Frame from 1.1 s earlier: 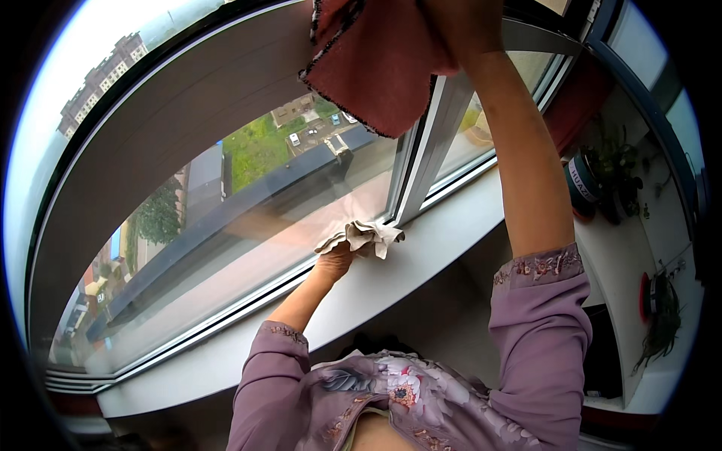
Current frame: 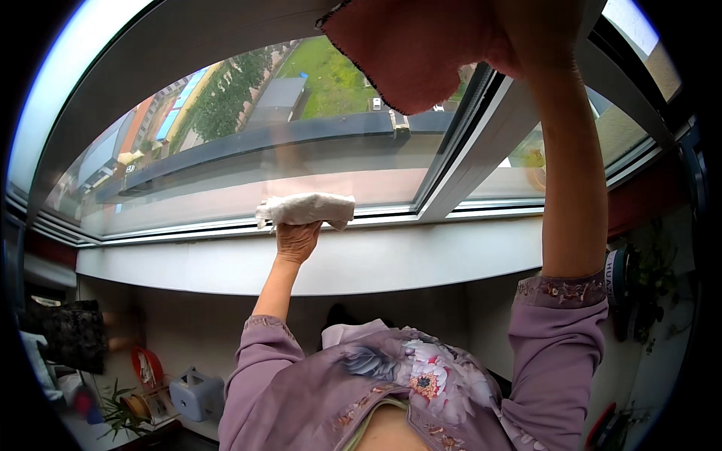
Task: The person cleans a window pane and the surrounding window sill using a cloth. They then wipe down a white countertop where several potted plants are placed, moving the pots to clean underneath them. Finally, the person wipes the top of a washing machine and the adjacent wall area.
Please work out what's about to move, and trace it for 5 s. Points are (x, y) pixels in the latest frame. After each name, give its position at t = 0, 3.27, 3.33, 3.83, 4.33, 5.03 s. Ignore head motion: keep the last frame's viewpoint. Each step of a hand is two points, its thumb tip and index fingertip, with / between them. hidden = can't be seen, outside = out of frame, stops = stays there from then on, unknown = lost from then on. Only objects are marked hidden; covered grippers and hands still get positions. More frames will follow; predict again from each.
beige cloth: (305, 210) (151, 220) (175, 225) (396, 213) (214, 254) (464, 245)
pink cloth with dark trim: (412, 51) hidden hidden hidden (514, 183) (511, 377)
left hand: (320, 222)/(322, 206) (144, 209)/(152, 205) (162, 211)/(172, 209) (379, 206)/(382, 197) (233, 260)/(226, 248) (478, 268)/(481, 256)

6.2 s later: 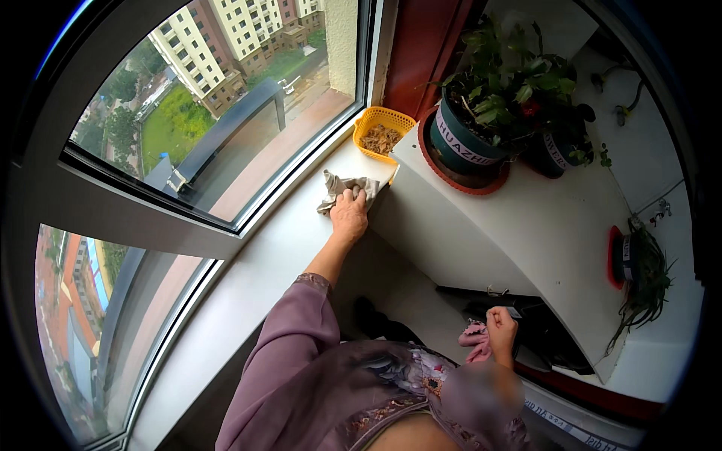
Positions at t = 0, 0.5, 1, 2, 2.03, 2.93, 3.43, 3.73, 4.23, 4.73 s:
beige cloth: (346, 191) (261, 229) (324, 257) (324, 308) (325, 307) (348, 275) (367, 102) hidden outside hidden
pink cloth with dark trim: (475, 339) (448, 285) (427, 255) (306, 265) (299, 261) (420, 217) (686, 284) (684, 274) (679, 272) (680, 245)
left hand: (360, 207)/(360, 195) (277, 234)/(268, 225) (319, 258)/(322, 250) (315, 264)/(326, 270) (314, 265)/(325, 270) (307, 217)/(338, 221) (311, 78)/(337, 62) unknown
right hand: (489, 312)/(491, 312) (453, 244)/(454, 245) (430, 195)/(428, 199) (284, 223)/(284, 227) (285, 225)/(282, 228) (450, 225)/(442, 203) unknown

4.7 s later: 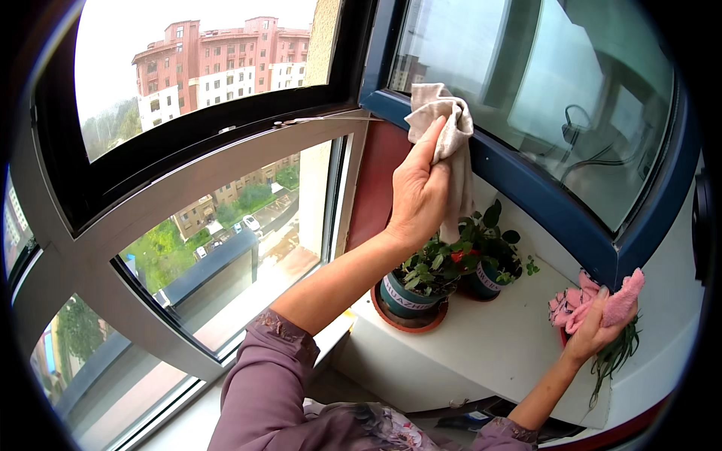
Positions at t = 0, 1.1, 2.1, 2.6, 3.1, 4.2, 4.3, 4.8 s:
beige cloth: (446, 133) (489, 161) (472, 129) (546, 176) (358, 42) outside outside (395, 5)
blue-framed window sash: (541, 85) (543, 107) (550, 103) (546, 95) (544, 84) (539, 86) (539, 84) (538, 71)
left hand: (439, 147)/(436, 115) (501, 195)/(534, 164) (479, 156)/(492, 134) (550, 209)/(571, 185) (342, 18)/(349, 16) outside outside (418, 21)/outside
right hand: (609, 293)/(633, 280) (600, 287)/(626, 275) (597, 283)/(622, 269) (602, 287)/(626, 267) (600, 286)/(627, 271) (606, 306)/(632, 295) (605, 309)/(630, 296) (600, 303)/(626, 296)

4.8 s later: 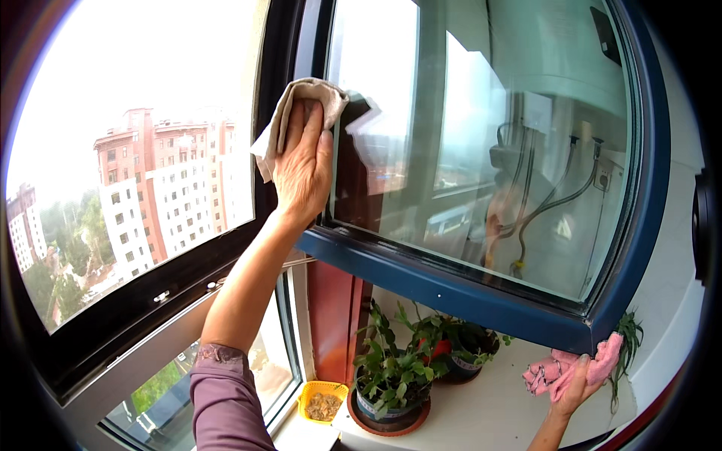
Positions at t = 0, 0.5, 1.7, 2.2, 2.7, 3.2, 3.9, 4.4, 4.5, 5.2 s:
beige cloth: (299, 113) (296, 28) (597, 100) outside outside outside outside (585, 60) (617, 102) (614, 183)
pink cloth with dark trim: (572, 370) (569, 373) (562, 353) (562, 353) (568, 351) stops
blue-framed window sash: (474, 147) (489, 144) (476, 127) (483, 125) (483, 124) (487, 126) (497, 134) (487, 131) (494, 131) (533, 157)
left hand: (326, 129)/(316, 96) outside (621, 159)/(623, 121) outside outside outside outside (647, 108)/(640, 65) (648, 178)/(656, 133) (649, 69)/(637, 41)
right hand: (584, 360)/(611, 337) (581, 364)/(608, 342) (573, 333)/(593, 320) (574, 333)/(591, 320) (576, 335)/(596, 321) (576, 336)/(599, 320) (577, 333)/(593, 321) (574, 330)/(589, 319) (575, 333)/(592, 322) (567, 333)/(591, 314)

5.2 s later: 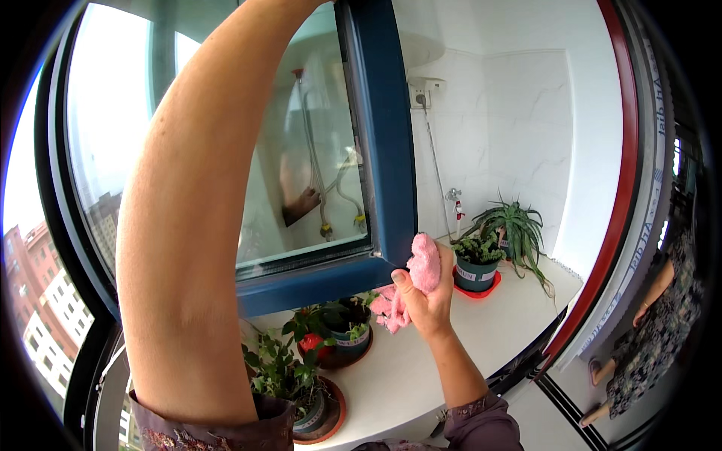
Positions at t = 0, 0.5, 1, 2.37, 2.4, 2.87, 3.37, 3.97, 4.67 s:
beige cloth: (325, 95) (343, 161) (265, 265) (352, 268) (342, 275) (288, 134) (189, 134) (83, 129) outside
pink cloth with dark trim: (406, 286) (404, 283) (407, 282) (412, 143) (412, 142) (413, 153) (414, 167) (426, 166) (436, 168)
blue-framed window sash: (254, 124) (217, 153) (223, 179) (223, 161) (221, 158) (201, 145) (208, 145) (210, 130) (218, 133)
left hand: outside (393, 219)/(402, 167) (289, 307)/(307, 282) (347, 304)/(371, 271) (335, 308)/(359, 276) (324, 179)/(315, 128) (262, 152)/(239, 108) (130, 92)/(117, 71) outside
right hand: (394, 273)/(420, 239) (400, 267)/(419, 237) (406, 261)/(417, 235) (376, 112)/(395, 67) (366, 115)/(389, 64) (380, 110)/(392, 68) (372, 139)/(380, 104) (388, 130)/(397, 115) (404, 134)/(418, 106)

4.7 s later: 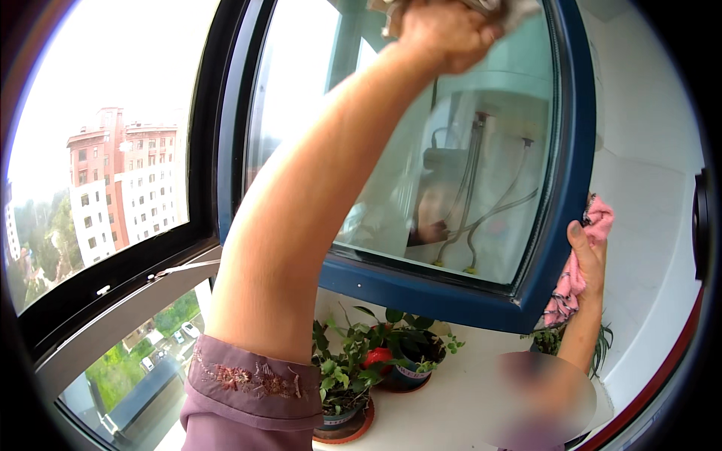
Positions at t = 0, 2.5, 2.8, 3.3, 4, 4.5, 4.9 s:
beige cloth: (457, 9) (217, 179) (195, 64) (418, 245) (420, 110) (293, 31) (236, 9)
blue-framed window sash: (412, 135) (394, 171) (389, 157) (391, 141) (397, 144) stops
left hand: (520, 47)/(520, 13) (257, 178)/(235, 140) (273, 37)/(262, 19) (420, 290)/(446, 257) (481, 167)/(481, 128) outside outside
right hand: (573, 220)/(584, 199) (581, 207)/(587, 191) (579, 210)/(586, 191) (578, 215)/(591, 196) (586, 216)/(601, 198) (587, 227)/(602, 205) (584, 228)/(600, 209)

